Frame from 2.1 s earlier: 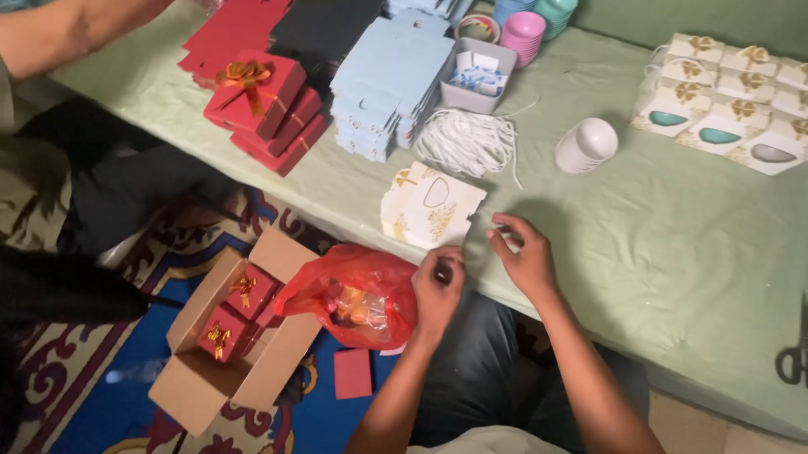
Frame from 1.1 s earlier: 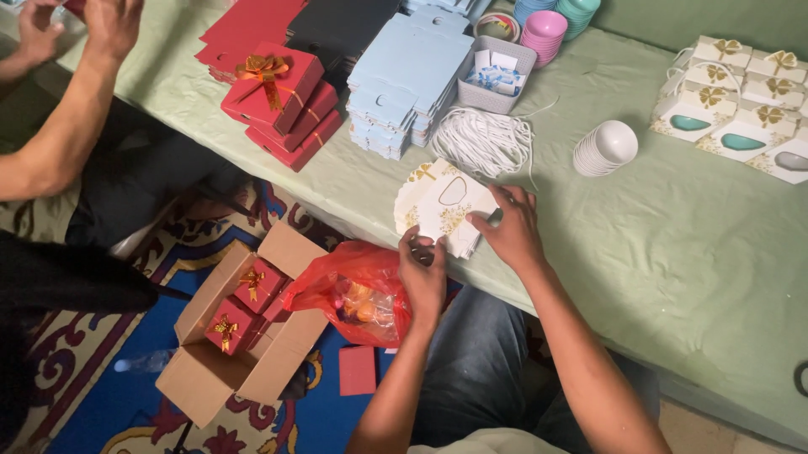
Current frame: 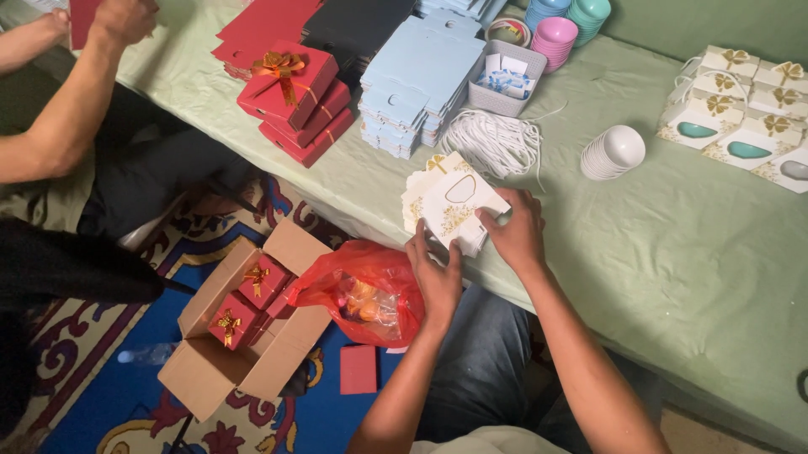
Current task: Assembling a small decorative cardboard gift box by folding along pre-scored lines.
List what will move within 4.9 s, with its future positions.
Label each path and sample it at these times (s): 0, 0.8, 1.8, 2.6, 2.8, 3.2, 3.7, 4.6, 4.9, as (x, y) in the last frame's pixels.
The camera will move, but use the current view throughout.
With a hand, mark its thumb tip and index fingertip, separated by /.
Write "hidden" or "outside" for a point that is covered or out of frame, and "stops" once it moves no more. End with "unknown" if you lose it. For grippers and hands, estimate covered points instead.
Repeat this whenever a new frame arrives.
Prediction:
white and gold cardboard gift box: (460, 203) (512, 209) (626, 246) (632, 242) (632, 242) (640, 241) (635, 245) (633, 247) (628, 245)
left hand: (454, 245)/(420, 223) (486, 246)/(464, 212) (611, 286)/(585, 221) (610, 281)/(584, 217) (606, 281)/(583, 219) (624, 287)/(592, 220) (626, 286)/(620, 246) (625, 286)/(623, 275) (623, 284)/(622, 275)
right hand: (478, 214)/(497, 194) (545, 230)/(556, 218) (641, 276)/(656, 270) (629, 283)/(663, 266) (630, 282)/(663, 265) (636, 282)/(674, 264) (633, 281)/(650, 264) (635, 285)/(666, 261) (631, 281)/(668, 263)

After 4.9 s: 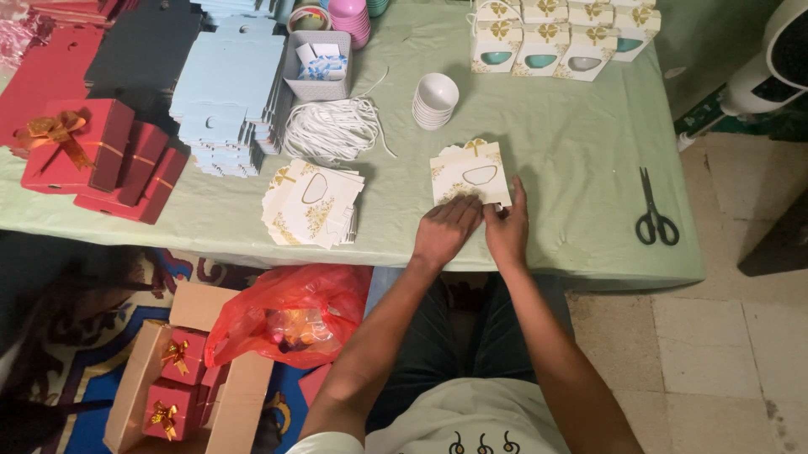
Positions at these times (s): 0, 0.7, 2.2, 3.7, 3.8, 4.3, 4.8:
left hand: (480, 212)/(478, 205) (470, 206)/(444, 161) (442, 204)/(460, 164) (451, 217)/(447, 167) (446, 214)/(447, 166) (453, 175)/(443, 168) (455, 161)/(439, 161)
right hand: (492, 206)/(514, 178) (486, 200)/(481, 199) (485, 222)/(486, 171) (487, 187)/(499, 170) (487, 188)/(499, 170) (484, 181)/(494, 169) (484, 188)/(492, 178)

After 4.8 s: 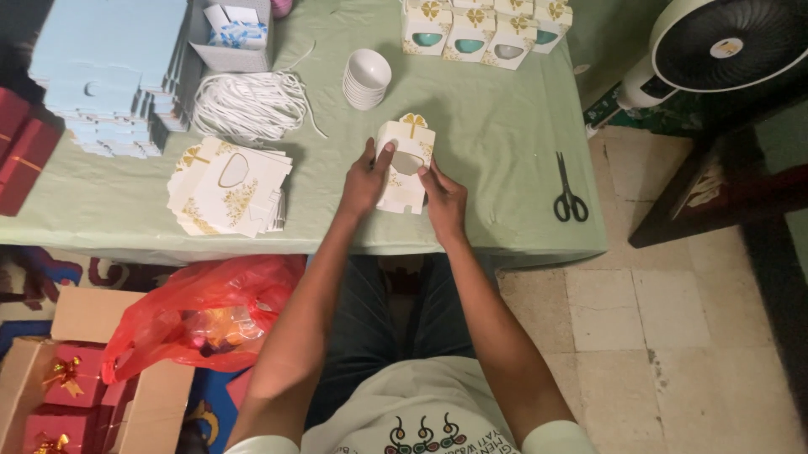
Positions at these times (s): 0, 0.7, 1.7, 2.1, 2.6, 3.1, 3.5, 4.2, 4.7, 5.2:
white and gold cardboard gift box: (405, 165) (400, 167) (403, 168) (401, 169) (401, 169) (400, 171) (398, 172) (398, 176) (398, 177) (416, 190)
left hand: (389, 139)/(372, 141) (381, 140)/(376, 138) (392, 167)/(377, 146) (386, 167)/(377, 146) (384, 164)/(378, 149) (382, 158)/(377, 148) (378, 160)/(375, 149) (370, 171)/(376, 152) (378, 175)/(370, 153) (388, 223)/(413, 184)
right hand: (419, 168)/(426, 158) (414, 168)/(421, 160) (420, 165)/(422, 158) (415, 167)/(409, 170) (417, 165)/(408, 170) (419, 167)/(415, 164) (417, 166)/(414, 161) (419, 164)/(423, 154) (417, 166)/(422, 153) (439, 162)/(441, 151)

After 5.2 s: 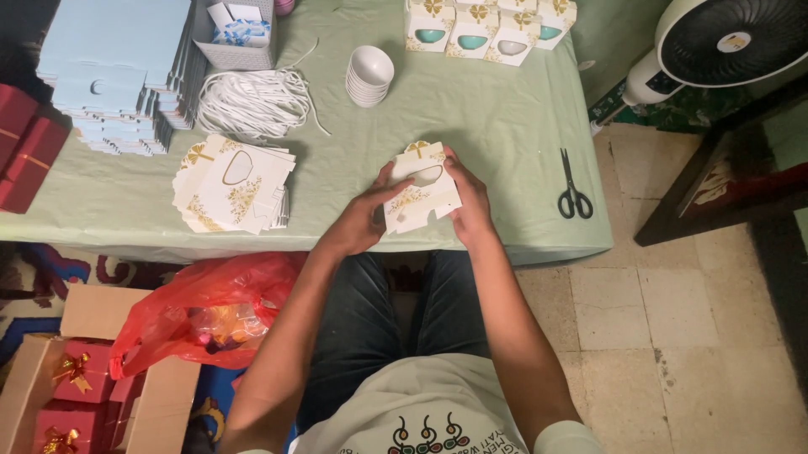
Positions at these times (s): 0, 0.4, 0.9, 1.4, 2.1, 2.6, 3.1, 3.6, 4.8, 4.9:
white and gold cardboard gift box: (420, 188) (424, 196) (411, 171) (404, 172) (414, 179) (412, 159) (416, 175) (425, 172) stops
left hand: (392, 221)/(418, 181) (406, 228)/(411, 180) (406, 176)/(385, 162) (443, 218)/(374, 138) (409, 223)/(410, 161) (400, 179)/(399, 159) (423, 185)/(392, 149) (392, 165)/(390, 164) (391, 166)/(412, 159) (405, 168)/(416, 159)
right hand: (443, 159)/(446, 149) (460, 168)/(441, 163) (432, 196)/(431, 197) (419, 224)/(420, 221) (424, 200)/(438, 162) (427, 178)/(446, 154) (441, 180)/(446, 161) (458, 168)/(444, 164) (438, 174)/(441, 168) (437, 172)/(440, 169)

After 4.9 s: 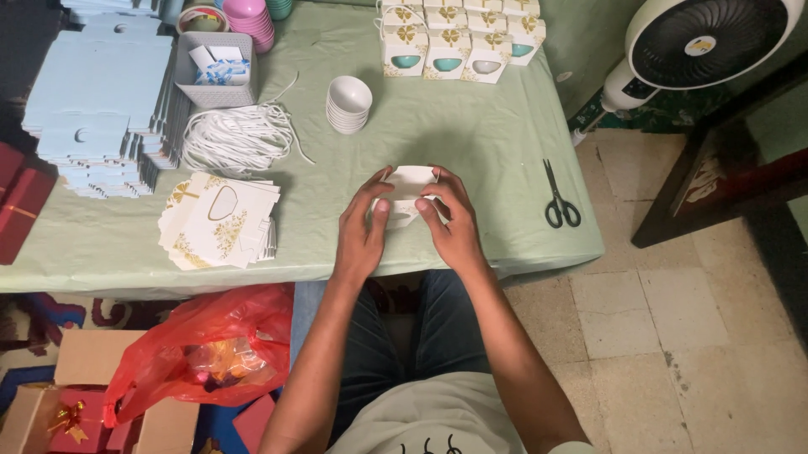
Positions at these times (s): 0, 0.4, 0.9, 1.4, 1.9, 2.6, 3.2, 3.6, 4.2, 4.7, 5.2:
white and gold cardboard gift box: (407, 197) (406, 193) (406, 192) (407, 195) (406, 194) (397, 193) (410, 211) (413, 222) (405, 225) stops
left hand: (384, 197)/(395, 188) (383, 195)/(390, 191) (388, 191)/(394, 196) (394, 196)/(392, 194) (387, 203)/(397, 195) (388, 201)/(395, 191) (417, 247)/(391, 173) (429, 277)/(398, 188) (402, 253)/(392, 198) (391, 251)/(400, 202) (391, 251)/(400, 208)
right hand: (417, 198)/(420, 194) (415, 198)/(419, 189) (418, 191)/(410, 184) (409, 199)/(414, 182) (412, 204)/(409, 193) (393, 208)/(399, 186) (430, 215)/(433, 212) (430, 212)/(439, 195) (412, 253)/(413, 211) (428, 249)/(413, 234) (416, 258)/(403, 250)

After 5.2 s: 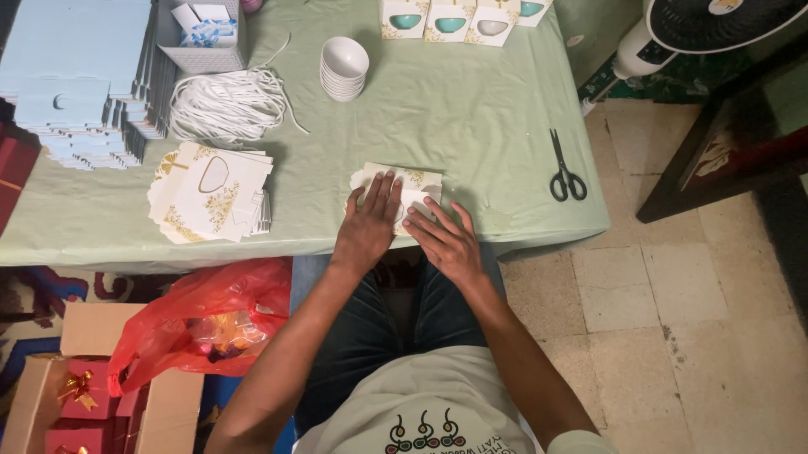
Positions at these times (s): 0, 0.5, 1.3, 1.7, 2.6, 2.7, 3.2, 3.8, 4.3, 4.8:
white and gold cardboard gift box: (400, 199) (401, 196) (366, 173) (381, 175) (396, 168) (397, 170) (395, 200) (382, 234) (387, 248) (384, 245)
left hand: (390, 225)/(399, 181) (386, 219)/(399, 178) (387, 199)/(326, 158) (374, 189)/(359, 175) (378, 185)/(376, 183) (379, 185)/(381, 183) (398, 204)/(396, 178) (373, 241)/(375, 204) (381, 275)/(396, 235) (387, 265)/(398, 238)
right hand: (415, 232)/(401, 224) (415, 226)/(401, 218) (381, 197)/(380, 190) (402, 182)/(401, 181) (410, 181)/(399, 179) (411, 186)/(399, 182) (416, 193)/(404, 185) (396, 220)/(389, 207) (391, 226)/(393, 204) (392, 223)/(385, 218)

